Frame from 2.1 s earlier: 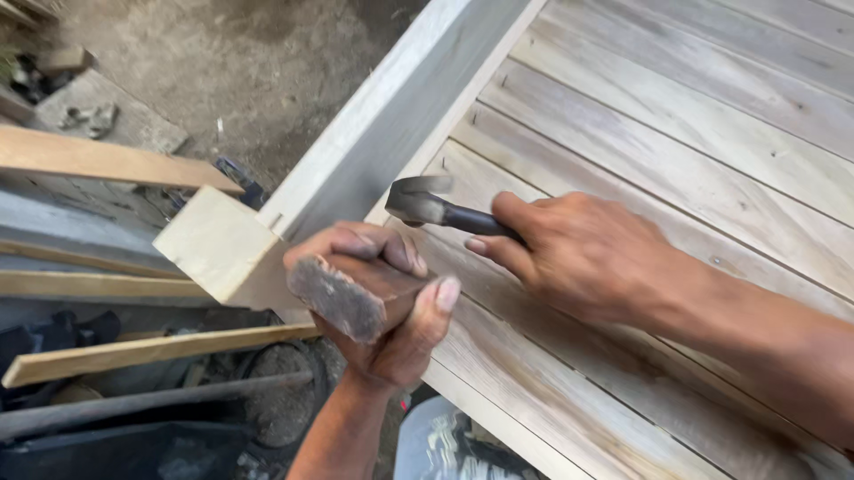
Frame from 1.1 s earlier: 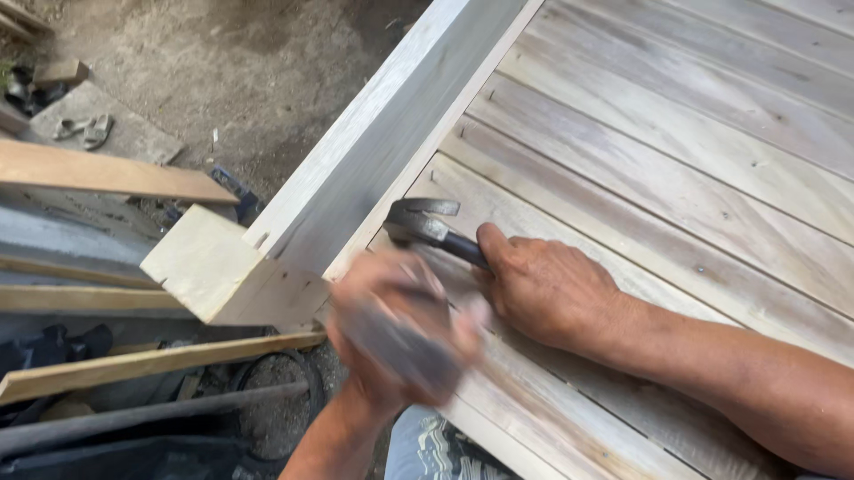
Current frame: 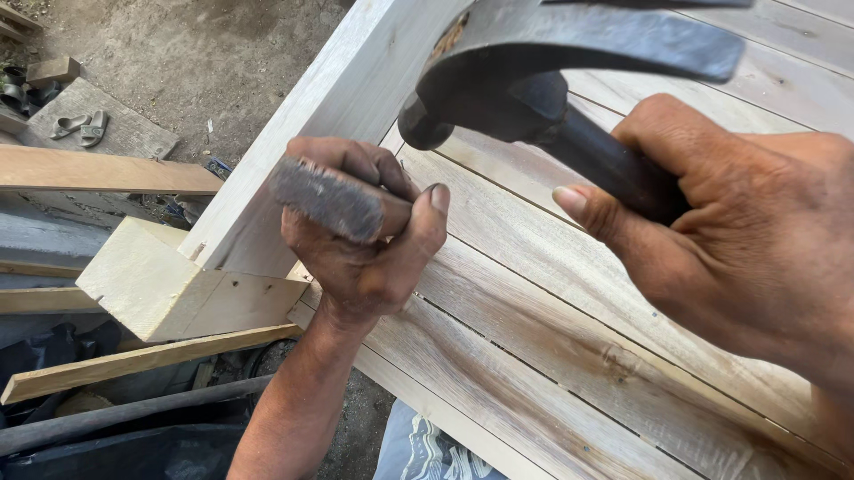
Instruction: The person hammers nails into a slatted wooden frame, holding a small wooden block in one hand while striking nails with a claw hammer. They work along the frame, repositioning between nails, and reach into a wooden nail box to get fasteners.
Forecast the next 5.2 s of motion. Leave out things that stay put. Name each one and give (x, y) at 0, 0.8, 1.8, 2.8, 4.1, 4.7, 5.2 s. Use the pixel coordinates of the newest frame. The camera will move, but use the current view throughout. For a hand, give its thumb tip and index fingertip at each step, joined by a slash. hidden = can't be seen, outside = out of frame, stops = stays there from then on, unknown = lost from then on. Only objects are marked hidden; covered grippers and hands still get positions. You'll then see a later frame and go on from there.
claw hammer: (574, 133) (616, 129) (526, 110) (453, 164) (489, 125) (524, 166) (554, 145)
reddish-brown wooden wedge block: (347, 204) (374, 158) (346, 200) (328, 200) (338, 210) (329, 201) (305, 125)
left hand: (429, 192)/(380, 172) (453, 174)/(406, 158) (435, 206)/(382, 178) (422, 210)/(365, 181) (415, 214)/(364, 186) (408, 198)/(363, 179) (409, 126)/(344, 96)
right hand: (577, 201)/(616, 191) (580, 182)/(626, 188) (549, 161)/(573, 168) (442, 186)/(468, 203) (533, 167)/(534, 180) (571, 191)/(565, 193) (574, 184)/(599, 178)

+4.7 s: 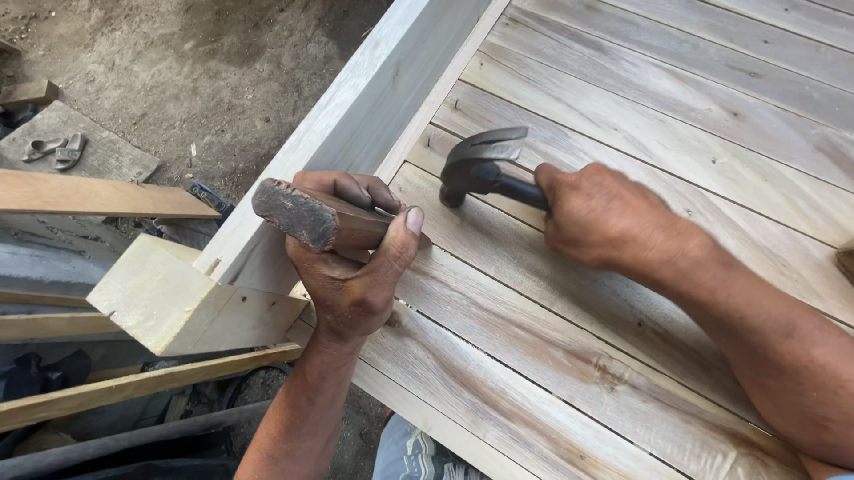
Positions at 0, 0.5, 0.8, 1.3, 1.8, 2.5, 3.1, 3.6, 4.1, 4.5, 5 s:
claw hammer: (514, 188) (543, 169) (625, 64) (685, 99) (673, 98) (662, 121) (481, 131) (499, 114) (481, 139) (468, 148) (501, 93)
reddish-brown wooden wedge block: (331, 220) (315, 145) (421, 118) (450, 113) (438, 112) (417, 137) (392, 167) (382, 176) (382, 163) (393, 167) (382, 173)
left hand: (408, 217)/(365, 199) (414, 148)/(354, 118) (489, 141)/(455, 144) (512, 142)/(477, 106) (506, 133)/(468, 108) (482, 154)/(454, 144) (468, 175)/(425, 147) (465, 186)/(424, 161) (466, 175)/(422, 148) (472, 172)/(431, 143) (464, 183)/(423, 155)
right hand: (560, 212)/(553, 214) (563, 205)/(586, 200) (607, 122)/(647, 127) (632, 150)/(652, 137) (621, 141)/(648, 157) (642, 158)/(661, 174) (530, 156)/(529, 168) (523, 124)/(528, 137) (533, 161)/(518, 160) (520, 154)/(520, 158) (540, 121)/(538, 134)

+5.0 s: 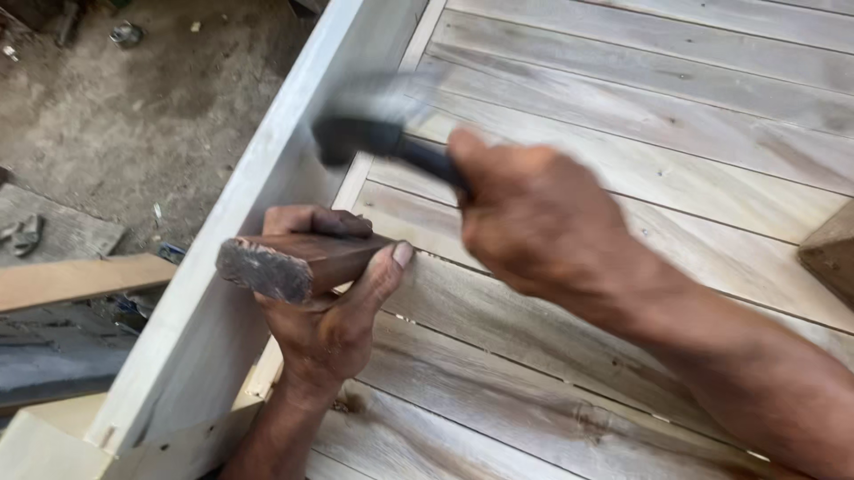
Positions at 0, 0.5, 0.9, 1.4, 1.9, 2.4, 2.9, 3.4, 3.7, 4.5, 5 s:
claw hammer: (420, 153) (414, 177) (414, 196) (500, 173) (545, 112) (692, 95) (540, 122) (442, 144) (510, 86) (484, 60) (446, 108)
reddish-brown wooden wedge block: (307, 263) (302, 264) (300, 266) (273, 308) (362, 121) (356, 136) (342, 158) (315, 201) stops
left hand: (399, 254)/(349, 233) (393, 257)/(331, 230) (388, 259)/(333, 235) (367, 263)/(301, 255) (438, 137)/(400, 126) (437, 145)/(413, 148) (426, 169)/(390, 156) (418, 189)/(371, 182) (411, 195)/(369, 184) (405, 191)/(358, 173) (404, 195)/(356, 172)
right hand: (465, 176)/(469, 186) (460, 211)/(459, 209) (458, 205)/(451, 200) (542, 208)/(532, 198) (555, 161)/(585, 139) (594, 103)/(640, 131) (513, 136)/(557, 144) (474, 164)/(479, 169) (507, 115)/(527, 126) (490, 103)/(498, 97) (465, 125)/(468, 111)

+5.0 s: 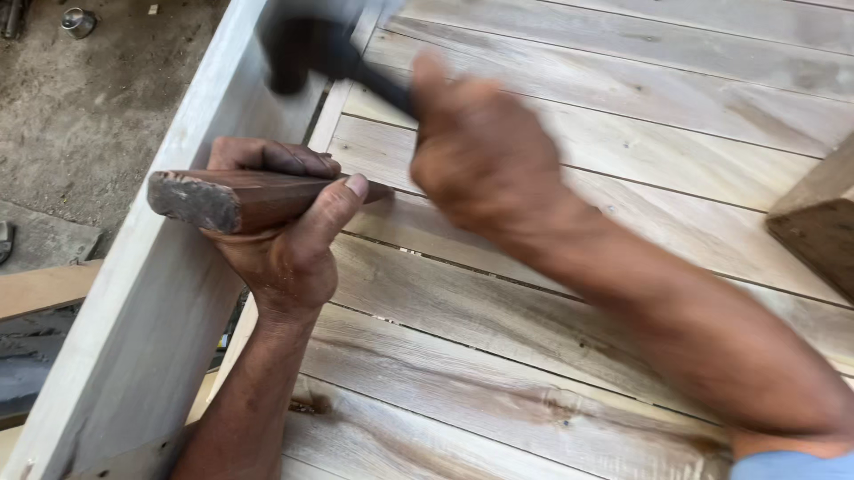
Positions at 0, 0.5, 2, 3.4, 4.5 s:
claw hammer: (383, 87) (380, 141) outside outside outside
reddish-brown wooden wedge block: (260, 199) (263, 195) (625, 439) (640, 427) (640, 427)
wooden nail box: (817, 224) (817, 224) (817, 224) outside outside
left hand: (350, 184)/(294, 163) (347, 171)/(299, 160) (728, 421)/(729, 338) outside/(852, 373) (846, 262)/(740, 245)
right hand: (411, 104)/(415, 87) (422, 144)/(429, 143) outside outside outside

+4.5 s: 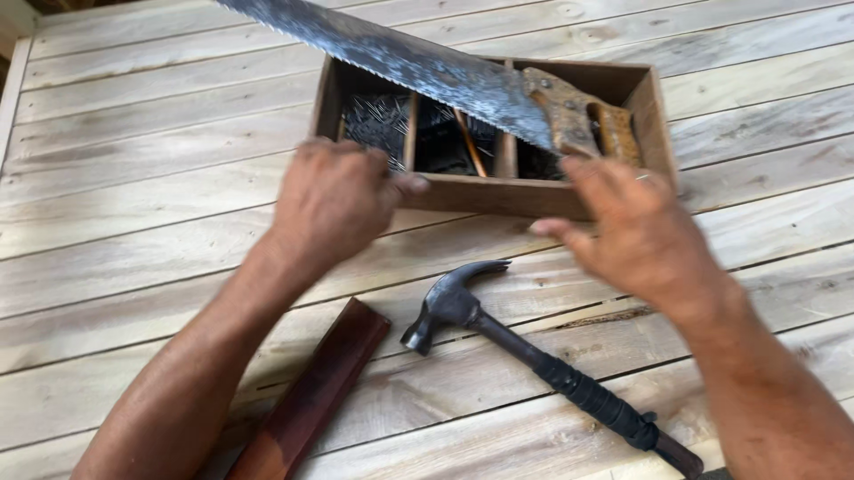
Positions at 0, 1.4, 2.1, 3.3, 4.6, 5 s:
claw hammer: (534, 357) (494, 325) (473, 289) (478, 296) (322, 326) (61, 392)
wooden nail box: (491, 140) (393, 138) stops
hand saw with wooden handle: (467, 87) (511, 102) (511, 102) (511, 102) hidden hidden
small steel nails: hidden hidden hidden (401, 121) outside outside
left hand: (419, 191)/(367, 210) (373, 147)/(381, 157) (390, 115)/(380, 120) (396, 122)/(390, 119) outside outside
right hand: (543, 232)/(567, 163) (472, 351)/(495, 292) (460, 310)/(463, 259) (467, 321)/(486, 283) (356, 366)/(363, 304) (87, 417)/(136, 352)

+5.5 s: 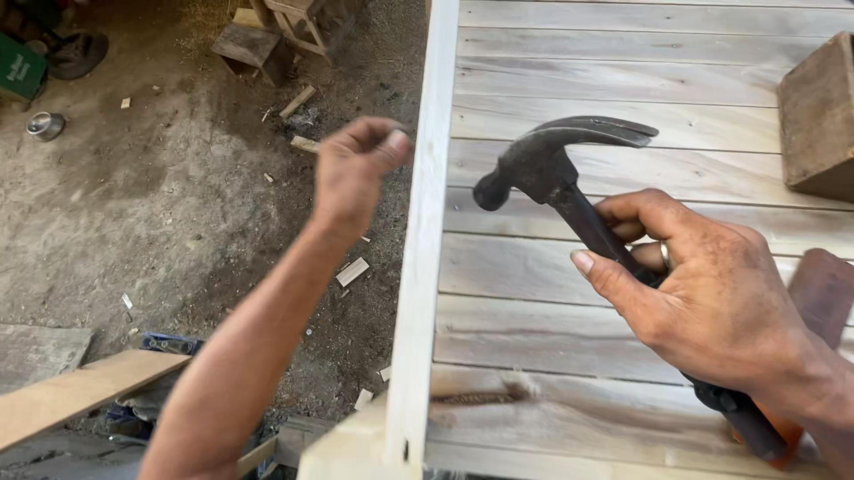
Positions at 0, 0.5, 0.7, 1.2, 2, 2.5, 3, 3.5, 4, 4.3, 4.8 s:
claw hammer: (598, 237) (570, 198) (565, 174) (578, 156) (564, 139) (600, 121) (571, 128) (521, 151) (581, 108) (552, 127) (537, 119)
small steel nails: (407, 135) (458, 142) (467, 142) (466, 148) (469, 148) (469, 150) hidden hidden hidden hidden hidden
left hand: (406, 139)/(407, 136) (458, 159)/(458, 151) (462, 150)/(461, 144) (464, 160)/(461, 148) (465, 161)/(463, 144) (462, 165)/(459, 147) (447, 157)/(448, 137) (440, 154)/(440, 132) (444, 147)/(433, 124) (440, 145)/(433, 126) (446, 146)/(440, 132)
right hand: (580, 267)/(604, 228) (549, 214)/(572, 179) (552, 194)/(577, 162) (551, 188)/(581, 167) (541, 155)/(560, 150) (569, 148)/(590, 148) (554, 150)/(565, 136) (538, 169)/(541, 141) (570, 143)/(583, 126) (546, 153)/(553, 120) (570, 147)/(567, 107)

